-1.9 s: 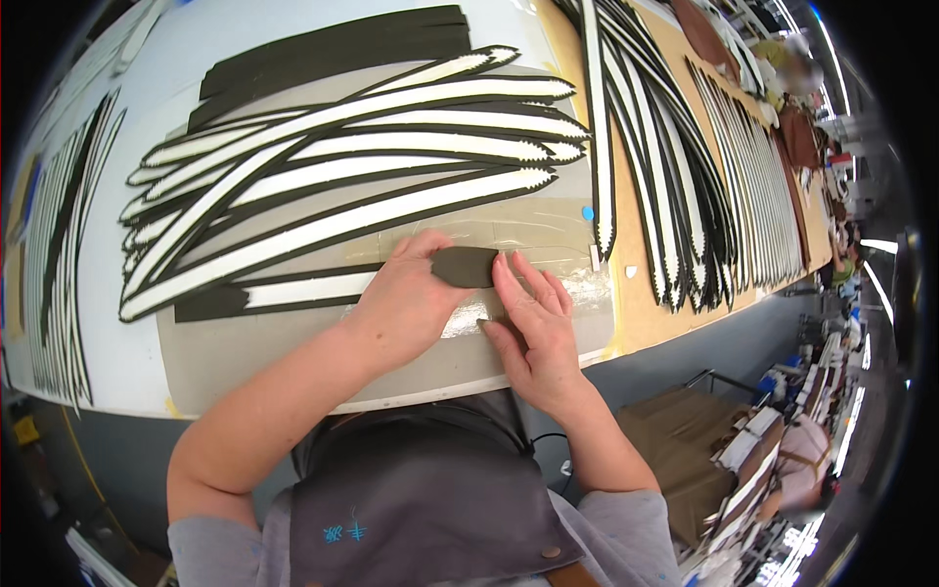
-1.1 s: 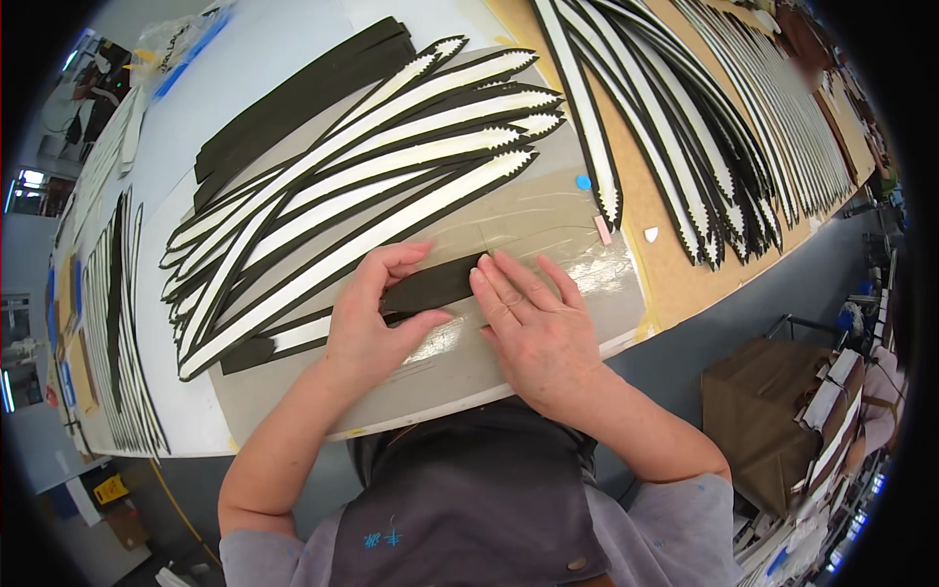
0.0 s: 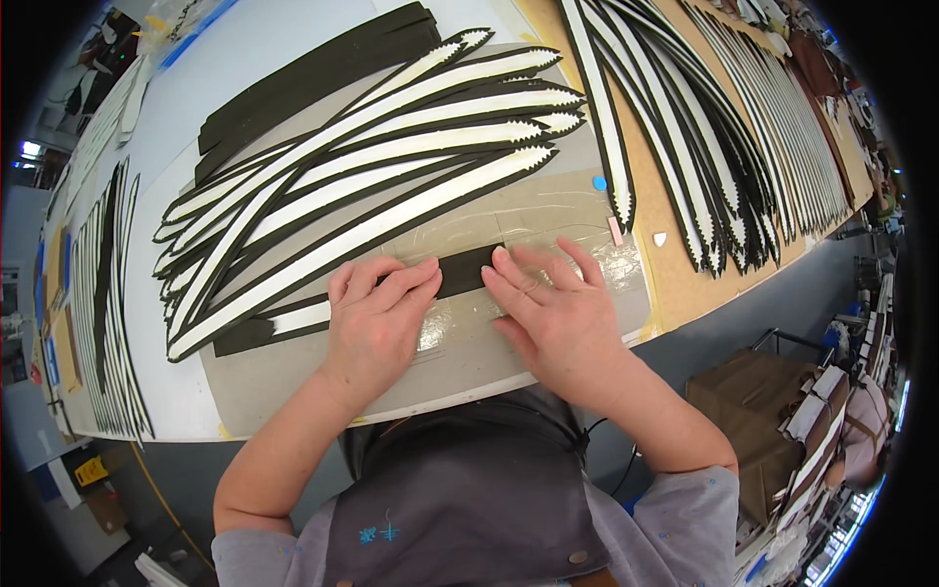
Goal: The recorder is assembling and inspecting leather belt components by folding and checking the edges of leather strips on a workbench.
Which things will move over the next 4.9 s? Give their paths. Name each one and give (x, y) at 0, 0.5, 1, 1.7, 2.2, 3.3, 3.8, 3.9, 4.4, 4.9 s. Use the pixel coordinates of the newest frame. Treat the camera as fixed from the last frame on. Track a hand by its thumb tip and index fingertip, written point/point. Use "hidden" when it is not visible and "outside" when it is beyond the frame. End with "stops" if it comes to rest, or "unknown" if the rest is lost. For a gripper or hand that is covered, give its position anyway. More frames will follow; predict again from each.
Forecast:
left hand: (423, 304)/(436, 278) (425, 302)/(436, 280) (422, 300)/(440, 276) (435, 325)/(446, 284) (428, 327)/(439, 287) (426, 287)/(415, 261) (426, 311)/(437, 296) (419, 313)/(429, 293) (411, 309)/(418, 293) (407, 311)/(414, 293)
right hand: (505, 320)/(489, 274) (497, 251)/(536, 240) (502, 291)/(484, 267) (503, 342)/(484, 273) (506, 333)/(492, 267) (509, 264)/(505, 229) (523, 287)/(511, 258) (523, 297)/(508, 264) (513, 299)/(497, 263) (511, 298)/(497, 263)

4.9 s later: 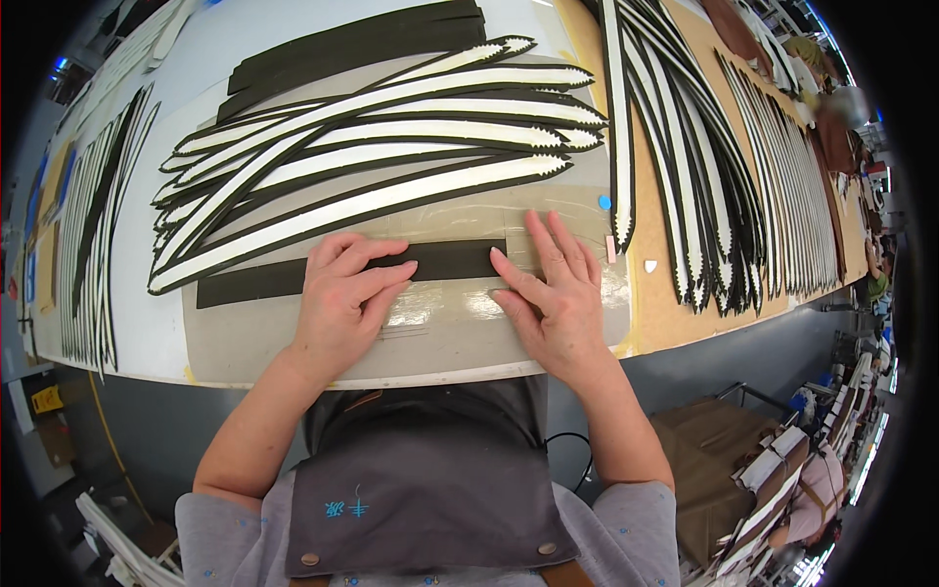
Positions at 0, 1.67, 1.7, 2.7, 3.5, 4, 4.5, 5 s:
dark leather strap with both ends folded: (352, 269) (349, 268) (347, 268) (344, 270) (339, 270) (336, 270) (339, 269) (331, 275)
small white chalk piece: (650, 266) (664, 269) (663, 269) (423, 241) (422, 240) (419, 277) (425, 280) (647, 260)
right hand: (502, 295)/(496, 258) (664, 269)/(673, 270) (667, 271)/(677, 275) (445, 231)/(456, 232) (448, 230)/(457, 232) (447, 269)/(455, 265) (457, 271)/(463, 269) (660, 259)/(663, 248)

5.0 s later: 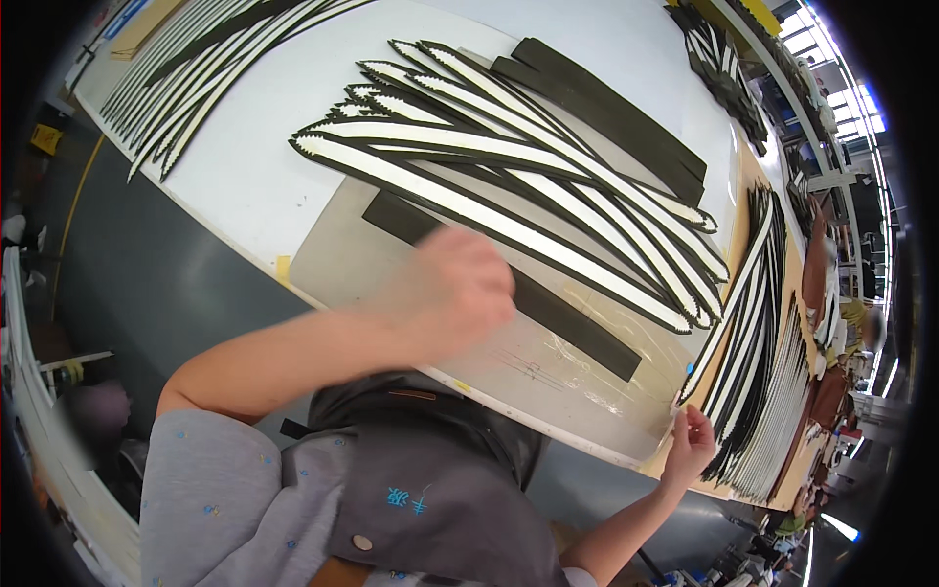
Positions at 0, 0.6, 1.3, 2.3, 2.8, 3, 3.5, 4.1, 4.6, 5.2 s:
dark leather strap with both ends folded: (516, 291) (543, 257) (616, 118) (621, 95) stops
dark pointed leather strap with white lining: (546, 164) (546, 164) (546, 164) (546, 164) (554, 150) (552, 153) (493, 260) (473, 281) (477, 268) (473, 280)
left hand: (490, 320)/(504, 311) (439, 207)/(445, 188) (557, 105)/(571, 100) (506, 171)/(503, 136) (570, 167)/(566, 147) (572, 170)/(563, 140) (552, 287)/(588, 275) (453, 260)/(445, 245) (464, 224)/(453, 205) (507, 282)/(515, 273)
right hand: (682, 413)/(687, 407) (645, 343)/(659, 329) (610, 289)/(628, 261) (606, 275)/(634, 247) (606, 271)/(639, 244) (602, 270)/(647, 241) (640, 304)/(678, 280) (601, 387)/(638, 358) (604, 399)/(645, 374) (608, 399)/(647, 377)

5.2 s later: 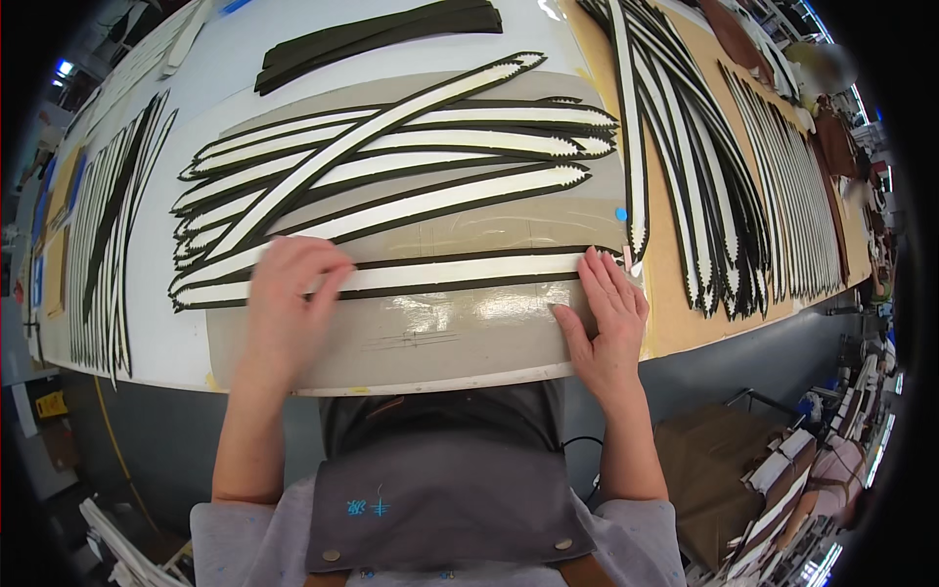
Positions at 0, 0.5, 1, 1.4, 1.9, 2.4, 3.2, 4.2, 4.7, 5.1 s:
dark pointed leather strap with white lining: (403, 274) (402, 275) (424, 273) (409, 273) (403, 276) (387, 274) (389, 276) (393, 272) (378, 273) (376, 274)
left hand: (349, 283)/(346, 271) (486, 288)/(512, 267) (473, 285)/(511, 268) (476, 288)/(514, 269) (486, 297)/(518, 271) (487, 300)/(523, 270) (480, 295)/(517, 278) (475, 282)/(493, 247) (454, 293)/(464, 244) (451, 295)/(478, 271)

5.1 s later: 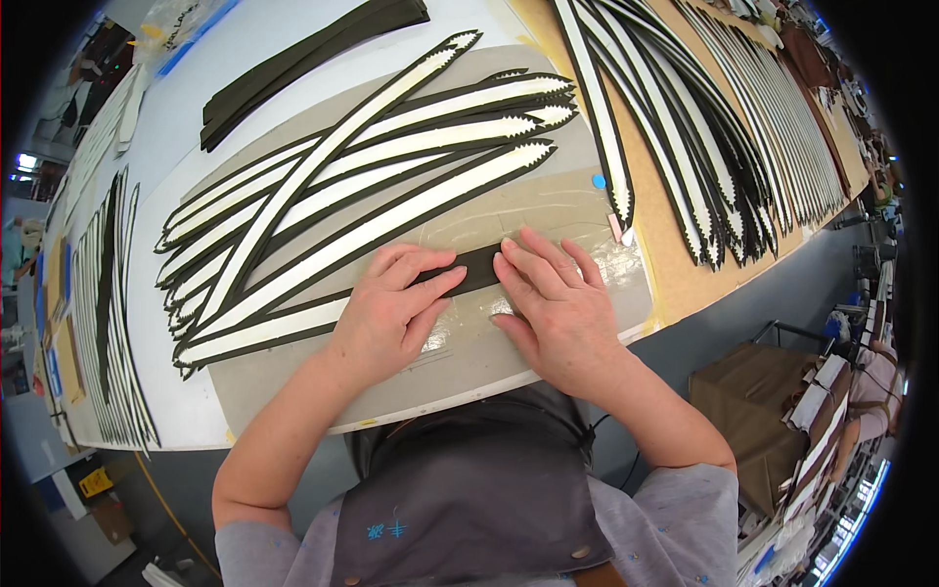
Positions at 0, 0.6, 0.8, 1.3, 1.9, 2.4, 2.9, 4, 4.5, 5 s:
left hand: (441, 306)/(463, 276) (439, 302)/(458, 270) (442, 305)/(452, 257) (431, 309)/(447, 280) (440, 331)/(441, 286) (438, 316)/(434, 283) (457, 284)/(444, 262) (436, 306)/(450, 282) stops
right hand: (507, 319)/(502, 261) (506, 318)/(500, 264) (510, 314)/(505, 259) (514, 313)/(508, 257) (489, 340)/(473, 263) (515, 287)/(497, 245) (522, 265)/(509, 235) (527, 290)/(516, 265) (528, 294)/(511, 265) (515, 238)/(530, 233)

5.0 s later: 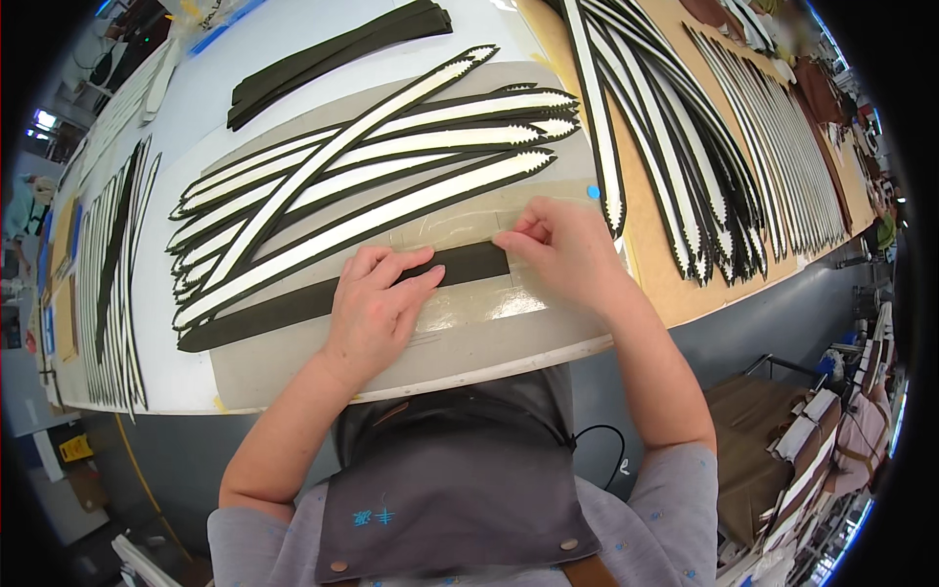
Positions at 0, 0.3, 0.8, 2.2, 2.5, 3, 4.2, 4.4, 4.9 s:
dark pointed leather strap with white lining: (357, 289) (354, 288) (344, 294) (359, 287) (363, 282) (350, 290) (333, 297) stops
small white chalk piece: hidden hidden hidden hidden hidden (614, 244) (414, 251) (416, 251) (421, 284)
left hand: (425, 294)/(438, 274) (424, 292)/(436, 271) (414, 299)/(419, 281) (396, 300)/(407, 278) (394, 295)/(404, 273) (396, 298)/(407, 275) (416, 300)/(426, 281) stops
right hand: (509, 239)/(523, 236) (493, 245)/(532, 243) (500, 246)/(534, 245) (491, 245)/(525, 245) (528, 224)/(543, 235) (623, 240)/(630, 239) (437, 241)/(449, 243) (443, 242)/(453, 242) (448, 270)/(455, 268)

